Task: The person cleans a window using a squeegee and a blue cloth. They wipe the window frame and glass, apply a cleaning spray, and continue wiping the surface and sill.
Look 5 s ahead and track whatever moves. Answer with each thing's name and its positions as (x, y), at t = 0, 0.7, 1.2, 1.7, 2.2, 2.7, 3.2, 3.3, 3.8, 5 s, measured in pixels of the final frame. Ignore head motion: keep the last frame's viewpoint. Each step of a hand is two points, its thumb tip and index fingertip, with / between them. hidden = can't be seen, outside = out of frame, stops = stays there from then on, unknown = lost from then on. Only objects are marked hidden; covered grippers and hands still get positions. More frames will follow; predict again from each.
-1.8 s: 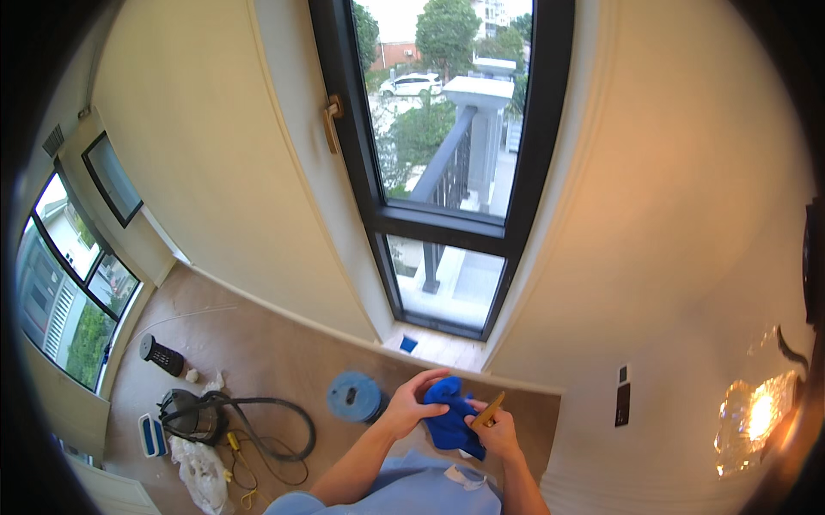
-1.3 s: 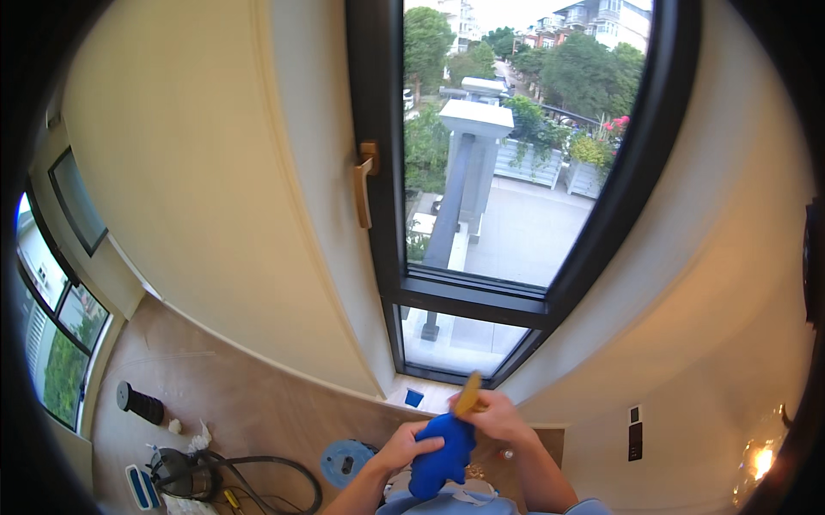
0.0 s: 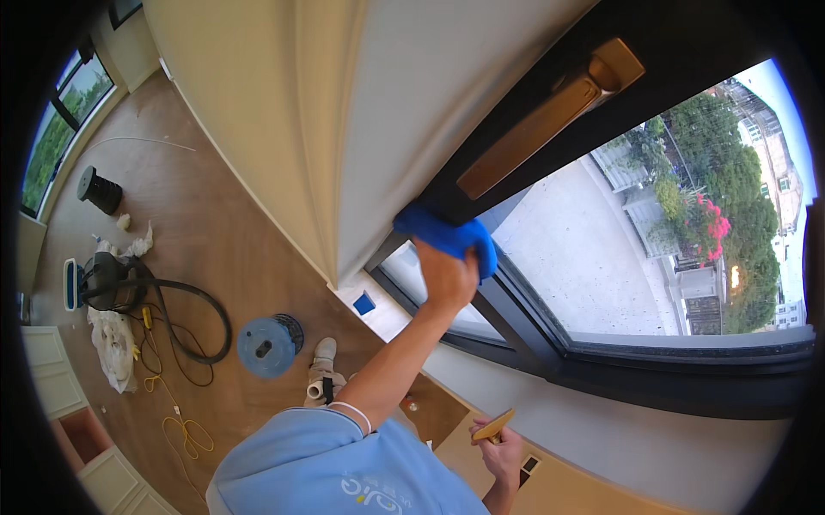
blue cloth: (449, 237) (545, 342) (526, 385) (404, 303) (412, 247) (492, 322) (533, 381) (519, 390) (497, 346) (513, 317)
yellow scraper with gray handle: (494, 427) (483, 476) (479, 491) (474, 471) (472, 459) (469, 475) (463, 475) (468, 465) (507, 410) (560, 363)
left hand: (486, 242)/(482, 230) (551, 337)/(563, 344) (514, 383)/(525, 386) (414, 290)/(415, 271) (398, 248)/(402, 227) (491, 332)/(494, 317) (520, 384)/(528, 380) (512, 382)/(519, 381) (515, 339)/(518, 322) (517, 324)/(532, 300)
right hand: (478, 433)/(477, 421) (470, 480)/(472, 468) (465, 491)/(470, 481) (458, 470)/(460, 462) (455, 463)/(456, 455) (457, 479)/(458, 470) (452, 480)/(455, 476) (455, 471)/(458, 469) (519, 410)/(506, 399) (568, 369)/(563, 354)

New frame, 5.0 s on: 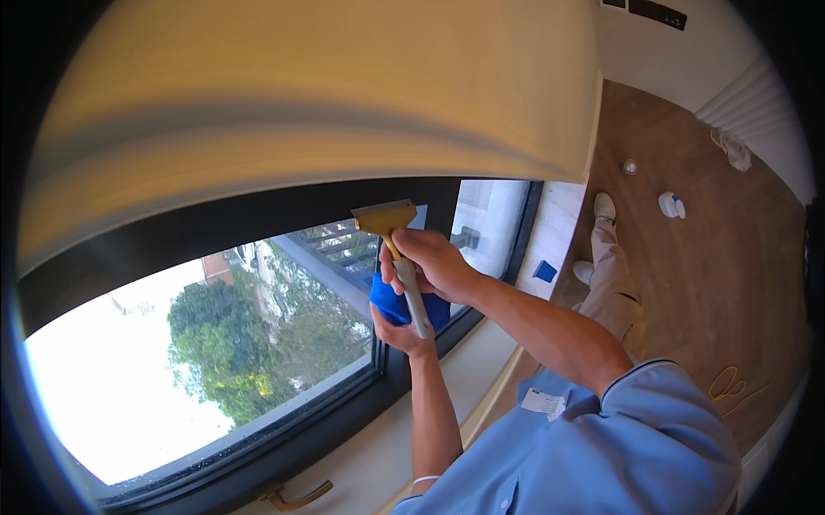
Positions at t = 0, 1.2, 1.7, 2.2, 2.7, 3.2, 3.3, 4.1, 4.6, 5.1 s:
blue cloth: (407, 303) (407, 302) (409, 301) (409, 299) (411, 300) (412, 300) (412, 301) (443, 199) (511, 310) (432, 309)
yellow scraper with gray handle: (397, 251) (416, 221) (419, 220) (449, 244) (455, 236) (457, 227) (457, 229) (551, 264) (580, 297) (520, 252)
left hand: (412, 293)/(381, 291) (411, 295)/(380, 292) (406, 295)/(384, 290) (403, 295)/(382, 294) (404, 295)/(383, 293) (404, 296)/(380, 295) (405, 296)/(380, 294) (436, 221)/(430, 193) (508, 292)/(517, 285) (426, 304)/(418, 297)
right hand: (398, 226)/(386, 259) (414, 185)/(401, 226) (423, 191)/(406, 231) (454, 220)/(434, 251) (461, 211)/(442, 244) (461, 203)/(450, 238) (461, 204)/(450, 238) (552, 251)/(550, 279) (578, 302)/(584, 309) (530, 272)/(532, 248)

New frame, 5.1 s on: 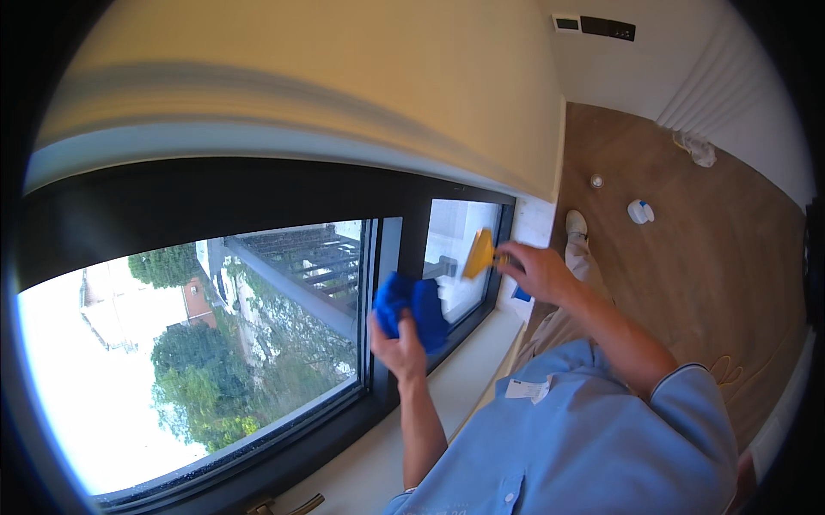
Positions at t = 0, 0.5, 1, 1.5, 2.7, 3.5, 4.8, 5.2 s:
blue cloth: (412, 313) (386, 309) (385, 311) (386, 309) (385, 310) (384, 309) (394, 233) (471, 338)
yellow scraper with gray handle: (490, 256) (416, 221) (410, 218) (412, 216) (383, 215) (382, 214) (544, 267) (528, 262)
left hand: (407, 308)/(399, 302) (376, 317)/(358, 311) (377, 317)/(349, 313) (376, 316)/(360, 310) (377, 316)/(360, 309) (377, 316)/(361, 308) (441, 233)/(435, 220) (467, 322)/(469, 314)
right hand: (501, 273)/(500, 252) (425, 240)/(422, 216) (417, 237)/(417, 212) (418, 235)/(420, 211) (383, 233)/(381, 201) (383, 232)/(381, 201) (544, 286)/(541, 265) (532, 281)/(527, 259)

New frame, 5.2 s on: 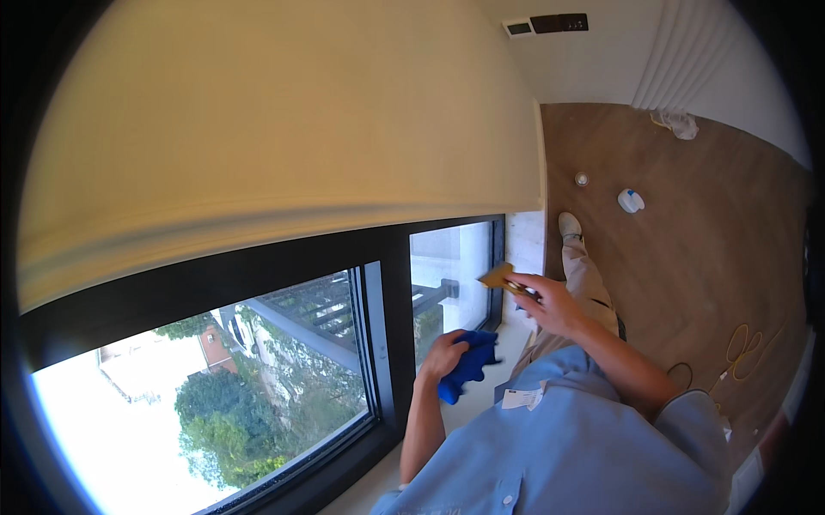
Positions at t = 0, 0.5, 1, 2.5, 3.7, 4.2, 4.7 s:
blue cloth: (469, 362) (393, 354) (394, 352) (403, 274) (422, 337) (418, 339) (414, 338)
yellow scraper with gray handle: (508, 283) (437, 268) (407, 253) (486, 283) (373, 288) stops
left hand: (462, 347)/(464, 339) (383, 368)/(371, 355) (382, 368)/(369, 355) (404, 287)/(399, 264) (416, 333)/(420, 322) stops
right hand: (514, 302)/(507, 280) (420, 282)/(426, 280) (385, 255)/(397, 255) (477, 292)/(474, 292) (351, 250)/(349, 276) stops

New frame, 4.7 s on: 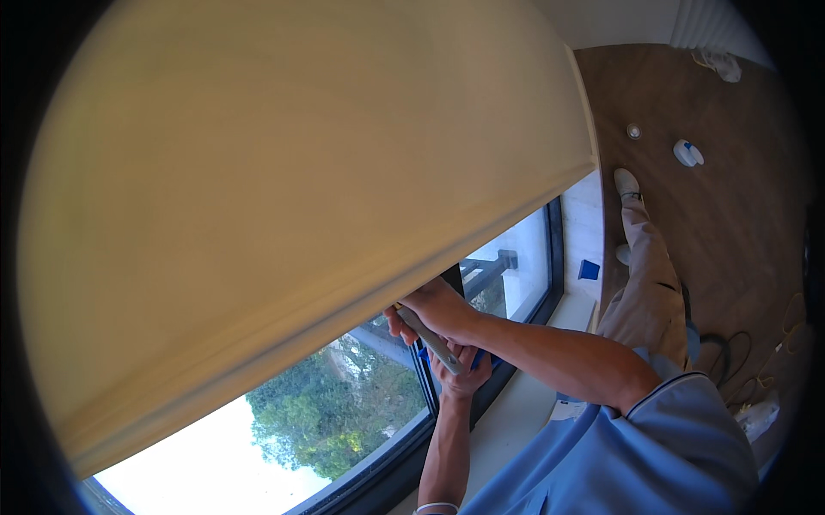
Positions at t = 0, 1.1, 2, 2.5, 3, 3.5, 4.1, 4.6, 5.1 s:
blue cloth: (474, 357) (429, 370) (454, 412) (570, 368) (502, 381) (482, 315) (502, 259) (646, 296) (632, 272)
yellow scraper with gray handle: (416, 323) (483, 306) (626, 306) (628, 285) (665, 234) (687, 202) (727, 176) (662, 244) (614, 248)
left hand: (480, 345)/(480, 337) (415, 377)/(411, 360) (490, 404)/(488, 402) (541, 386)/(534, 378) (494, 395)/(486, 407) (492, 310)/(471, 336) (497, 226)/(464, 220) (637, 298)/(616, 287) (634, 273)/(618, 265)
right hand: (387, 279)/(387, 311) (474, 293)/(486, 323) (616, 294)/(625, 315) (607, 284)/(630, 292) (647, 228)/(670, 241) (665, 192)/(687, 210) (712, 164)/(728, 188) (665, 269)/(670, 255) (621, 264)/(620, 255)

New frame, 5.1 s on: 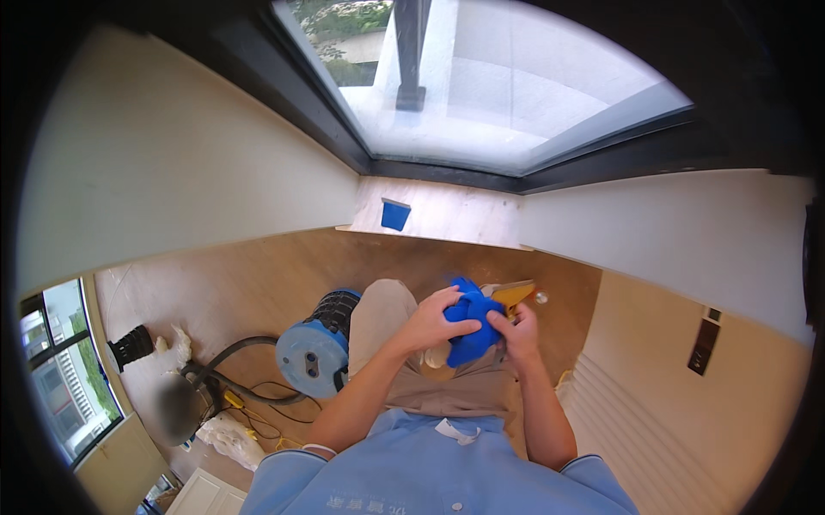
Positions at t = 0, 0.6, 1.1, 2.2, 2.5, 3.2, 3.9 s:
blue cloth: (470, 323) (436, 288) (374, 214) (419, 260) (404, 277) (389, 281) (353, 284)
yellow scraper with gray handle: (511, 300) (498, 249) (489, 257) (454, 259) (478, 112) (398, 24) (315, 34)
left hand: (473, 328)/(468, 294) (392, 269)/(424, 262) (348, 230)/(362, 189) (408, 253)/(414, 231) (381, 263)/(394, 253) (369, 272)/(384, 260) (329, 289)/(336, 270)
right hand: (490, 311)/(494, 304) (477, 251)/(483, 242) (488, 254)/(481, 256) (458, 268)/(471, 259) (459, 128)/(447, 149) (353, 18)/(369, 61) (245, 45)/(286, 74)

